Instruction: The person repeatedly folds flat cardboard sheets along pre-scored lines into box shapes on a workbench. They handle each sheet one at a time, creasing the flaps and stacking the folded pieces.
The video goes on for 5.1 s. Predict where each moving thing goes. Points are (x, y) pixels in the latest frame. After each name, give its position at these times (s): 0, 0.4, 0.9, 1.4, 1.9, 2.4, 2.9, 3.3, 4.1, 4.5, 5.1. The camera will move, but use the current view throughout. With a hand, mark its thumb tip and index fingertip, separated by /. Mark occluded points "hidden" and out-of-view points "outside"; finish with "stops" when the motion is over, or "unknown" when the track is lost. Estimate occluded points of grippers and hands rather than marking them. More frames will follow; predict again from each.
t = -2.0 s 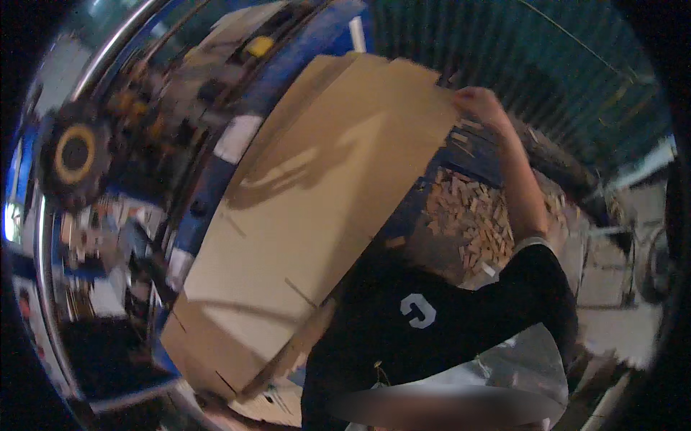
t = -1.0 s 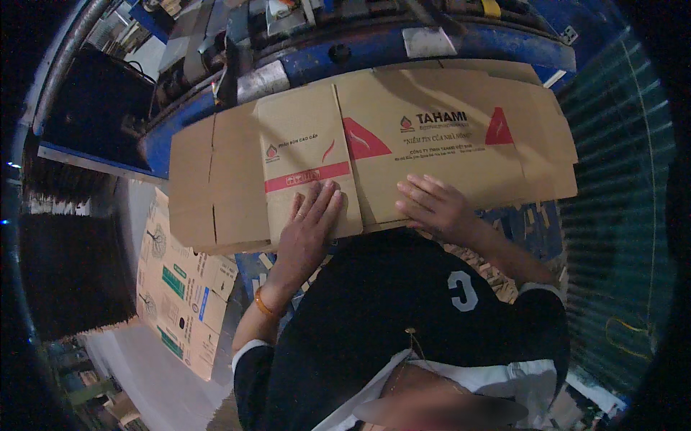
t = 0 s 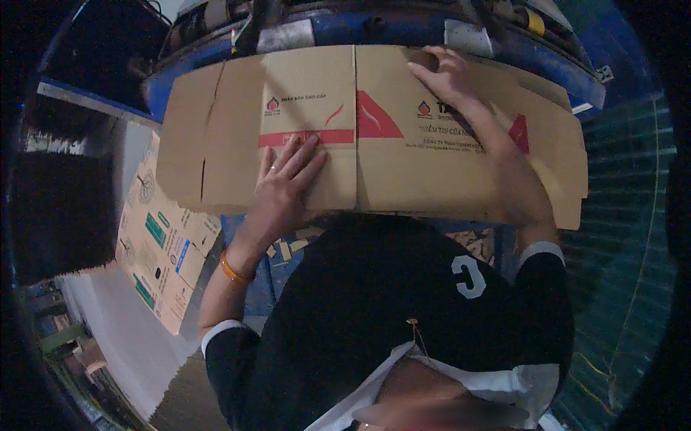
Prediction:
printed cardboard box blank: (394, 131) (389, 129) (383, 134) (381, 139) (384, 124) (380, 64) outside hidden hidden hidden hidden
printed cardboard box blank: (216, 135) (216, 135) (216, 135) (216, 135) (216, 135) (216, 135) (216, 135) (396, 120) (394, 94) (384, 97) (378, 117)
left hand: (326, 212)/(324, 151) (322, 211)/(322, 149) (288, 141)/(262, 113) (255, 103)/(256, 105) (264, 114)/(252, 99) (281, 119)/(295, 81) (221, 57)/(188, 36) (196, 166)/(174, 174) (160, 169)/(157, 187) (144, 157)/(152, 143) (279, 191)/(299, 159)
right hand: (408, 66)/(425, 45) (409, 83)/(423, 54) (335, 91)/(339, 87) (334, 95)/(340, 91) (465, 185)/(464, 135) (476, 129)/(478, 88) (518, 107)/(538, 82) (505, 182)/(501, 179) (568, 139)/(581, 165) (604, 138)/(615, 135) (405, 197)/(395, 173)

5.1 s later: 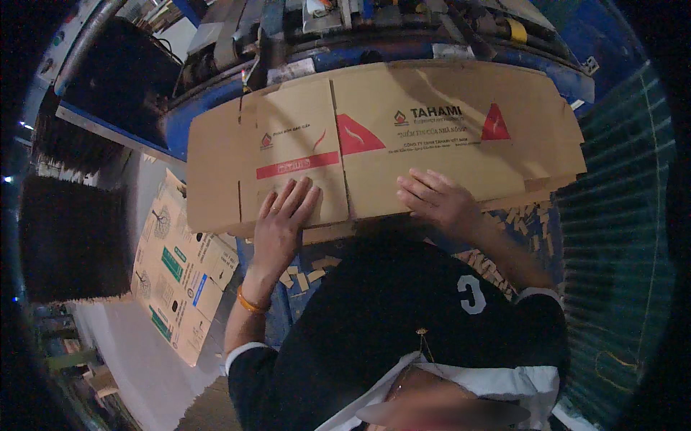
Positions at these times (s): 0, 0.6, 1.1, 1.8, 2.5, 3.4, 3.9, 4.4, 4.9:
printed cardboard box blank: (383, 145) (387, 96) (373, 21) hidden hidden hidden hidden hidden hidden
printed cardboard box blank: (221, 167) (221, 167) (221, 167) (400, 139) (390, 138) (379, 104) (367, 29) hidden hidden
printed cardboard box blank: hidden hidden hidden hidden hidden (372, 182) (372, 182) (395, 134) (392, 144)
left hand: (299, 219)/(315, 189) (273, 142)/(281, 108) (270, 79)/(255, 49) (188, 208)/(173, 211) (199, 206)/(200, 198) (286, 164)/(299, 128) (254, 130)/(226, 108) (175, 226)/(177, 221) (216, 215)/(212, 204)
right hand: (415, 217)/(403, 195) (428, 148)/(419, 110) (428, 59)/(433, 50) (599, 173)/(596, 183) (581, 180)/(591, 168) (404, 160)/(388, 140) (393, 63)/(399, 37) (581, 142)/(582, 146) (532, 199)/(534, 188)

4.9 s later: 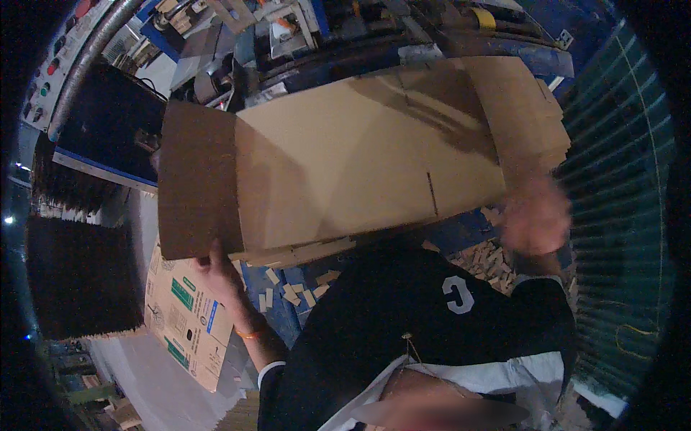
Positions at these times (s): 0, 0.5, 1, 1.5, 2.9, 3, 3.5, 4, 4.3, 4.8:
printed cardboard box blank: (362, 156) (385, 168) (344, 78) (345, 9) hidden hidden hidden hidden hidden hidden
printed cardboard box blank: (529, 113) (529, 113) (529, 113) (391, 126) (404, 139) (399, 141) (354, 160) (363, 158) (365, 158) (369, 156)
left hand: (213, 242)/(209, 232) (314, 245)/(328, 215) (271, 131)/(258, 100) (198, 239)/(173, 242) (186, 247)/(180, 248) (188, 248)/(180, 249) (202, 269)/(200, 260) (280, 236)/(274, 209) (307, 234)/(319, 204) (262, 189)/(251, 175)
right hand: (511, 188)/(511, 176) (399, 238)/(386, 223) (344, 123)/(339, 110) (510, 65)/(522, 62) (579, 159)/(576, 166) (590, 152)/(584, 153) (636, 110)/(642, 102) (407, 225)/(396, 214) (408, 219)/(393, 209) (471, 128)/(472, 124)

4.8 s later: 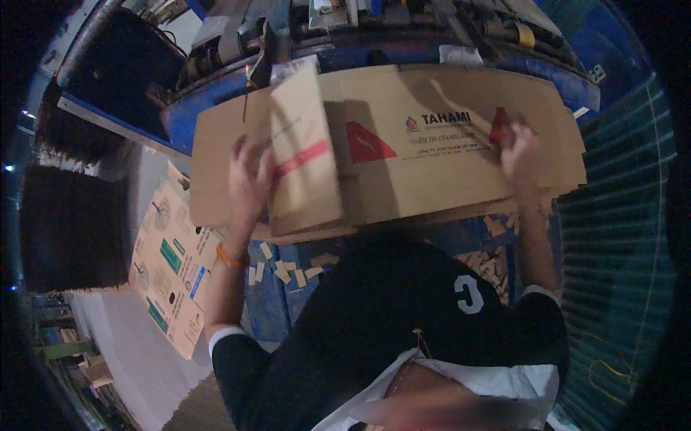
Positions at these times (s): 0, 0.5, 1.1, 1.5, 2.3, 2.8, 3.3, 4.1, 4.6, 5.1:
printed cardboard box blank: (394, 145) (391, 139) (395, 127) (389, 113) outside hidden hidden hidden hidden hidden
printed cardboard box blank: (216, 156) (216, 156) (216, 156) (216, 156) (216, 156) (412, 130) (399, 139) (388, 109) (366, 31) hidden
printed cardboard box blank: hidden hidden hidden hidden hidden hidden hidden (368, 187) (368, 187) (390, 130)
left hand: (277, 160)/(267, 143) (270, 114)/(264, 121) (298, 110)/(277, 96) (311, 169)/(319, 134) (215, 149)/(184, 151) (200, 194)/(187, 206) (207, 207)/(203, 197) (282, 165)/(295, 134) (276, 111)/(246, 84) (199, 195)/(181, 214)
right hand: (496, 138)/(498, 134) (512, 116)/(512, 111) (492, 114)/(505, 96) (482, 168)/(484, 133) (517, 103)/(529, 94) (567, 158)/(570, 160) (572, 171)/(586, 161) (427, 164)/(412, 147) (387, 77)/(389, 57) (533, 155)/(559, 161)

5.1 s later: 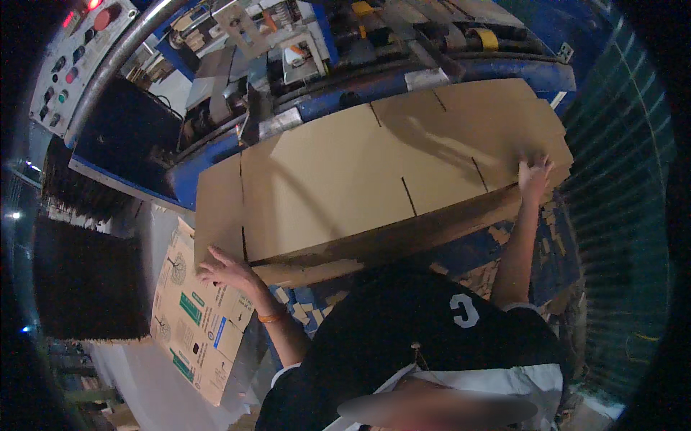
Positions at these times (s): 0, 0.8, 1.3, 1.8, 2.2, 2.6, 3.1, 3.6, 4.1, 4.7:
printed cardboard box blank: (373, 167) (383, 190) (379, 162) (343, 75) hidden hidden hidden hidden hidden hidden
printed cardboard box blank: hidden (229, 216) (229, 216) (229, 216) (389, 163) (379, 158) (364, 195) (388, 183) (351, 88) hidden
printed cardboard box blank: hidden hidden hidden hidden hidden hidden (522, 135) (522, 135) (522, 135) (393, 160)
left hand: (211, 248)/(196, 266) (278, 261)/(276, 237) (298, 232)/(309, 201) (289, 140)/(258, 114) (212, 257)/(208, 264) (176, 264)/(176, 252) (246, 262)/(231, 247) (305, 252)/(320, 227) (281, 140)/(273, 107) (217, 254)/(205, 273)
right hand: (520, 156)/(546, 154) (450, 244)/(440, 231) (423, 213)/(414, 194) (375, 103)/(377, 89) (531, 145)/(558, 147) (553, 140)/(562, 140) (477, 227)/(475, 210) (431, 235)/(416, 224) (369, 117)/(362, 104) (523, 151)/(547, 147)

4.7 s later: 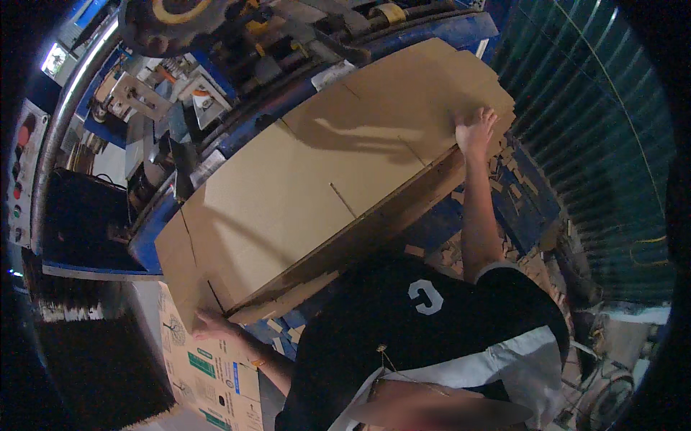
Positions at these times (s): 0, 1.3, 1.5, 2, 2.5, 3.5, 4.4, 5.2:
printed cardboard box blank: (318, 172) (326, 201) (308, 177) (252, 95) hidden hidden hidden hidden
printed cardboard box blank: hidden (194, 274) (194, 274) (194, 274) (313, 180) (287, 214) (316, 207) (252, 72)
left hand: (198, 310)/(194, 330) (273, 293)/(279, 264) (250, 277)/(249, 248) (212, 199)/(185, 178) (203, 313)/(193, 327) (183, 318)/(176, 309) (279, 289)/(277, 258) (205, 228)/(171, 225)
right hand: (457, 112)/(481, 100) (406, 231)/(386, 232) (385, 204)/(364, 205) (294, 116)/(287, 105) (459, 112)/(483, 100) (490, 115)/(499, 94) (407, 226)/(387, 225) (318, 108)/(312, 90)

